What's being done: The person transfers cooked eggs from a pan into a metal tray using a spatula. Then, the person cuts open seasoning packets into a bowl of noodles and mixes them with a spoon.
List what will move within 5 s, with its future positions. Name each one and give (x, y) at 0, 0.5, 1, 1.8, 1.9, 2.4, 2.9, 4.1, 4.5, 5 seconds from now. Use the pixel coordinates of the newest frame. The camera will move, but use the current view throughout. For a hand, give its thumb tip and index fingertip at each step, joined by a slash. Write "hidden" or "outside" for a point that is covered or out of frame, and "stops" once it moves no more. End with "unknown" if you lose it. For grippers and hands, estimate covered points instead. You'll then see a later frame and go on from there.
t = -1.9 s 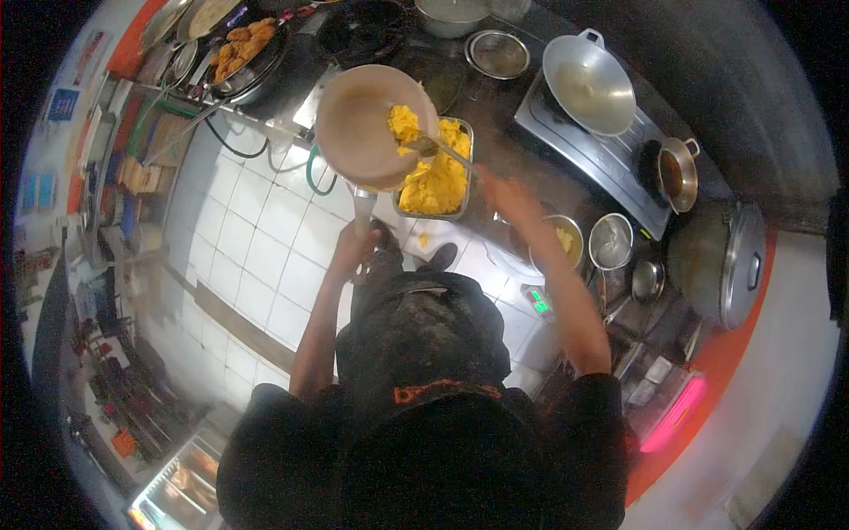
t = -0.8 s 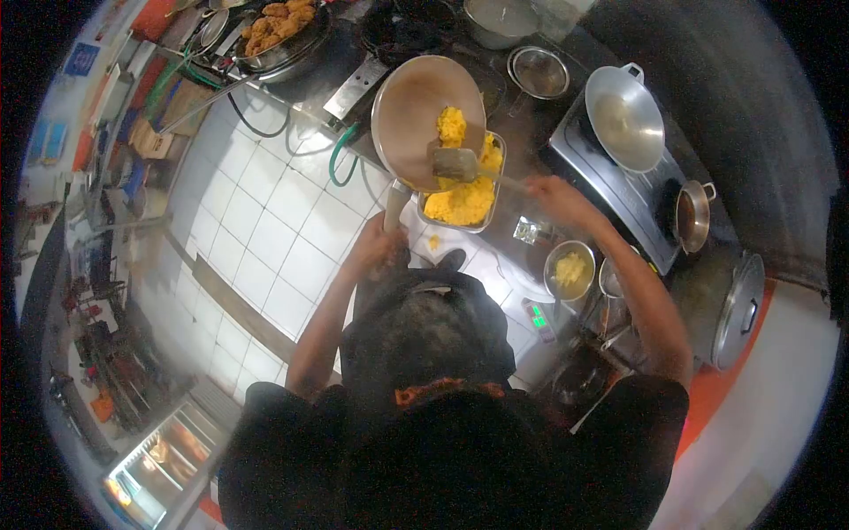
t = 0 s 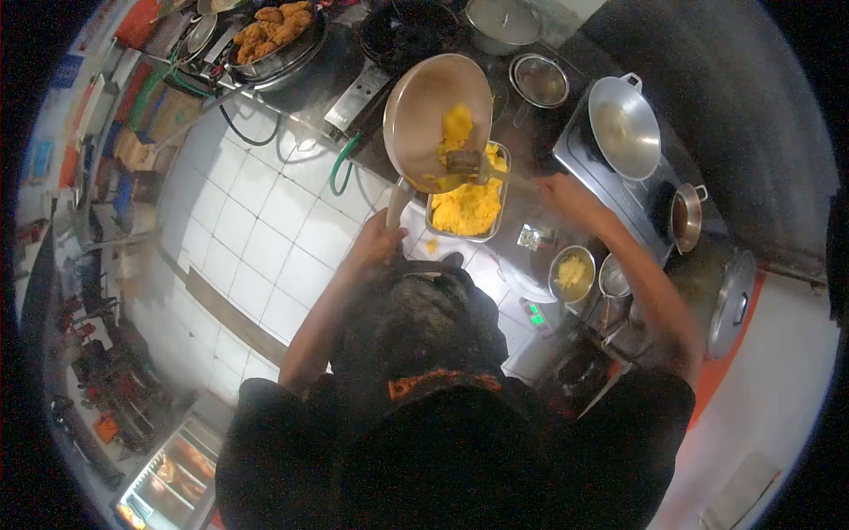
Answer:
beige frying pan: (436, 122) (435, 125) (415, 128) (406, 126) (410, 130) (423, 147) (418, 148) (422, 140) (411, 118) (375, 69)
slotted spatula: (483, 168) (457, 181) (424, 184) (504, 183) (498, 172) (458, 186) (434, 207) (423, 195) (468, 167) (498, 194)
portion of scrambled eggs: (456, 127) (449, 131) (432, 136) (430, 135) (432, 139) (438, 149) (436, 161) (448, 154) (444, 122) (421, 51)
left hand: (407, 232)/(401, 226) (402, 229)/(397, 221) (396, 238)/(387, 230) (396, 230)/(387, 231) (398, 232)/(389, 233) (399, 249)/(395, 245) (403, 253)/(394, 248) (404, 251)/(396, 246) (391, 230)/(382, 230) (351, 165)/(348, 172)
right hand: (542, 186)/(538, 181) (519, 188)/(523, 200) (501, 193)/(506, 204) (521, 256)/(531, 244) (520, 246)/(529, 232) (494, 229)/(495, 225) (489, 239)/(482, 241) (487, 223)/(479, 232) (529, 222)/(520, 230) (521, 267)/(527, 253)

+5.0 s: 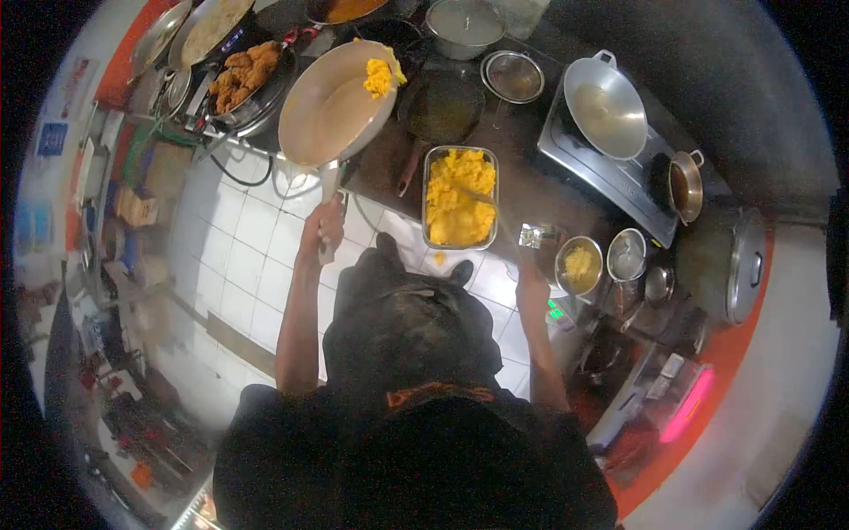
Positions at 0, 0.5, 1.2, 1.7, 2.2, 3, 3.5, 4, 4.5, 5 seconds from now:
beige frying pan: (338, 103) (351, 42) (414, 110) (414, 150) (401, 158) (382, 141) (382, 141) (375, 143) (369, 143) (369, 141)
slotted spatula: (487, 201) (481, 182) (480, 152) (486, 226) (484, 223) (487, 217) (495, 210) (500, 200) (454, 187) (461, 175)
portion of scrambled eggs: (379, 77) (370, 30) (444, 94) (443, 131) (431, 142) (424, 133) (421, 133) (409, 135) stops
left hand: (334, 201)/(333, 208) (317, 95)/(308, 100) (335, 190)/(339, 192) (357, 249)/(353, 245) (341, 254)/(337, 248) (310, 240)/(314, 236) (320, 244)/(316, 239) (317, 239)/(316, 233) (307, 241)/(307, 234) (306, 235)/(303, 230)
right hand: (522, 271)/(525, 256) (474, 249)/(482, 243) (451, 208)/(444, 205) (461, 266)/(451, 261) (477, 263)/(474, 266) (464, 266)/(457, 259) (471, 262)/(463, 270) (467, 267)/(476, 261) (450, 238)/(440, 239) (456, 232)/(450, 244)

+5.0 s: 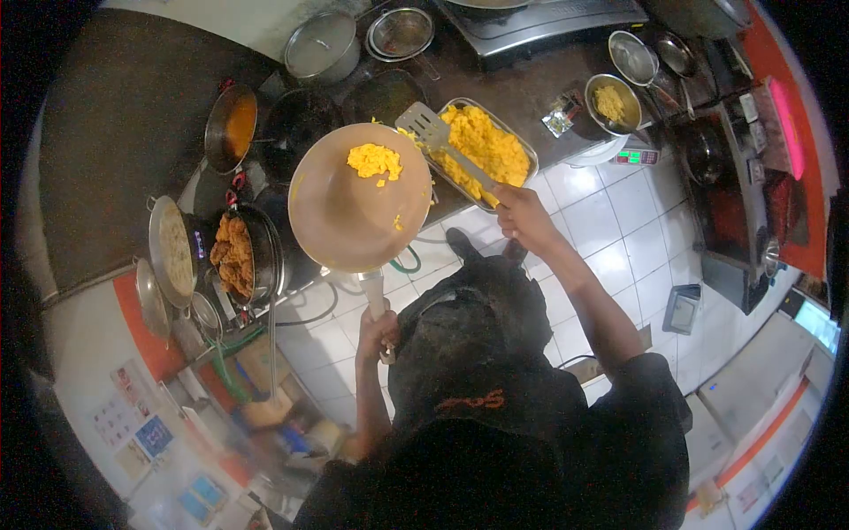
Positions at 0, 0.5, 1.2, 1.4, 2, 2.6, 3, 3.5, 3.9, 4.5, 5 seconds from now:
beige frying pan: (359, 197) (347, 200) (282, 139) (282, 133) stops
slotted spatula: (443, 143) (464, 112) (431, 113) (295, 130) hidden hidden hidden hidden (288, 154) stops
portion of scrambled eggs: (374, 162) (361, 166) (290, 111) (293, 103) (284, 110) stops
small scrap of scrambled egg: (517, 208) (517, 208) (517, 208) (517, 208) (517, 208) (523, 206) (526, 204) (548, 199) (496, 179) hidden hidden
left hand: (393, 313)/(388, 311) (379, 310)/(374, 311) (313, 213)/(314, 215) (314, 192)/(319, 197) (461, 332)/(457, 331) (499, 306)/(479, 298) (504, 300)/(484, 294) (507, 324)/(494, 313) (518, 345)/(505, 338) (465, 265)/(467, 259) (420, 264)/(414, 259)
right hand: (497, 187)/(503, 201) (519, 185)/(504, 187) (459, 181)/(459, 174) (319, 154)/(321, 158) (554, 276)/(555, 275) (512, 210)/(511, 206) (517, 218)/(515, 216) (547, 201)/(544, 196) (483, 172)/(479, 164) (618, 320)/(623, 307) (582, 358)/(574, 356)

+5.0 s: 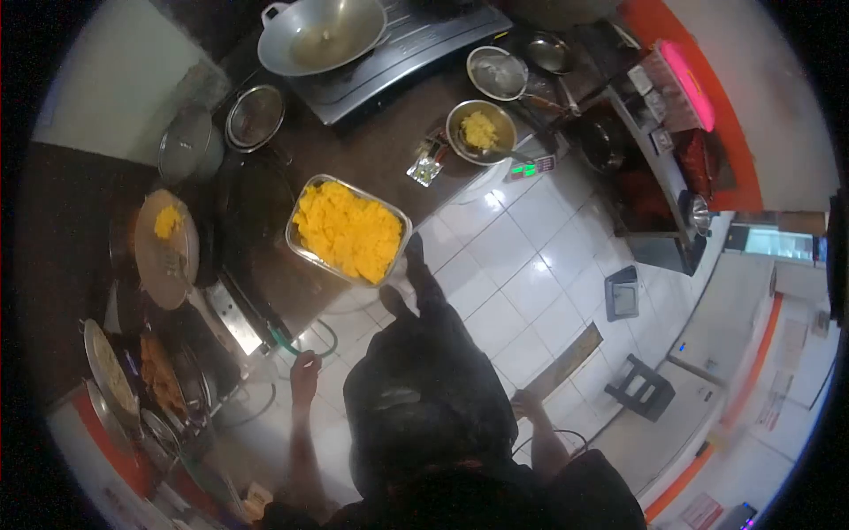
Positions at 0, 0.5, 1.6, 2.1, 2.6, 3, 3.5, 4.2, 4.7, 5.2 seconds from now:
long-handled mesh skimmer: (158, 429) (158, 429) (158, 429) (158, 429) (156, 431) (119, 463) (113, 438) (107, 397) (101, 402) (106, 397)
left hand: (318, 358)/(313, 352) (332, 416)/(323, 404) (392, 516)/(395, 505) (358, 515)/(359, 512) outside/(344, 528) outside (274, 524)/(275, 520) (266, 525)/(263, 521) (266, 520)/(262, 517) (248, 515)/(250, 512)
right hand: (524, 389)/(515, 389) (461, 218)/(471, 222) (317, 407)/(306, 408) (257, 509)/(259, 507) (181, 460)/(184, 461) (166, 504)/(161, 498) (108, 400)/(109, 393) (125, 442)/(127, 443) (126, 457)/(116, 448) (128, 447)/(119, 439)

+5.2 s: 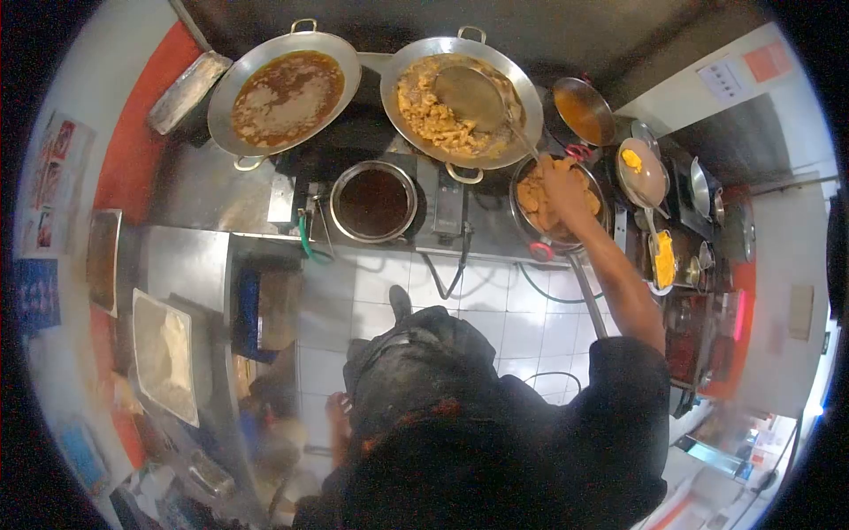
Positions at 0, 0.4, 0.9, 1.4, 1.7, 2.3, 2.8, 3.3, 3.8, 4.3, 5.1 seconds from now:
long-handled mesh skimmer: (470, 95) (517, 66) (473, 97) (484, 79) (470, 92) (467, 94) (483, 100) (527, 121) (386, 184) (371, 175) (379, 179)
metal scissors: (164, 434) (164, 434) (164, 434) (164, 434) (164, 434) (164, 434) (164, 434) (164, 434) (164, 434) (164, 434) (384, 452)
left hand: (338, 395)/(342, 392) (347, 411)/(343, 406) (356, 415)/(353, 408) (349, 410)/(347, 404) (351, 414)/(350, 409) (345, 410)/(346, 405) (356, 419)/(357, 415) (212, 440)/(216, 436) (203, 451)/(204, 452) (172, 436)/(165, 436) (248, 438)/(252, 429)
right hand: (552, 176)/(548, 155) (574, 136)/(572, 115) (507, 148)/(510, 154) (543, 153)/(545, 136) (569, 188)/(559, 159) (543, 183)/(537, 160) (536, 163)/(535, 166) (486, 247)/(485, 230) (348, 296)/(345, 291) (261, 317)/(266, 294) (426, 464)/(428, 447)

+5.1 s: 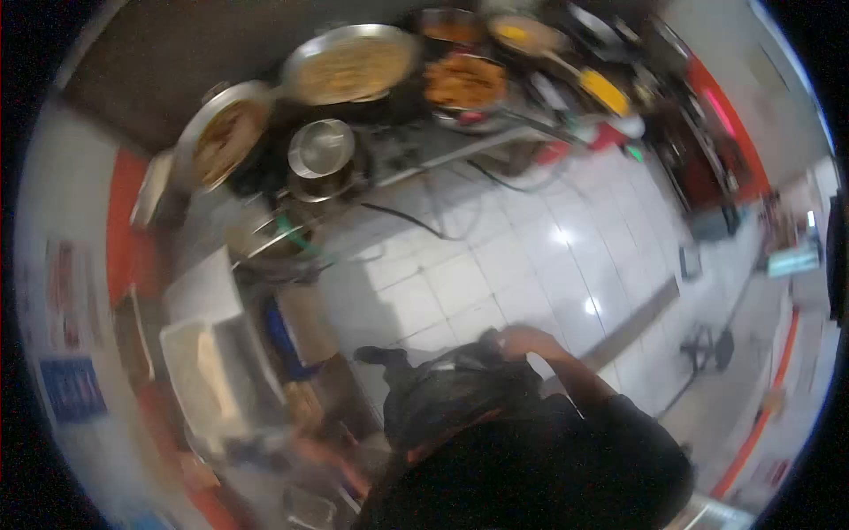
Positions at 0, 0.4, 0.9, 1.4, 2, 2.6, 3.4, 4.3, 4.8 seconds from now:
metal scissors: (449, 373) (570, 266) (661, 181) (692, 177) (663, 104) (658, 86) (659, 89) (649, 77) (634, 71)
clear seasoning oil and sauce packet: hidden hidden (680, 83) (649, 80) (665, 60) (669, 55) (670, 57) (659, 51) (647, 46)
left hand: (297, 416)/(300, 409) (608, 255)/(609, 255) (681, 160)/(676, 163) (632, 93)/(627, 89) (649, 74)/(643, 72) (657, 69)/(650, 65) (660, 71)/(653, 67) (650, 67)/(642, 62) (640, 65)/(631, 61)
right hand: (495, 358)/(488, 342) (614, 259)/(609, 250) (692, 172)/(686, 168) (698, 157)/(696, 156) (677, 95)/(669, 87) (673, 83)/(666, 74) (675, 84)/(669, 77) (666, 72)/(658, 65) (650, 65)/(642, 59)

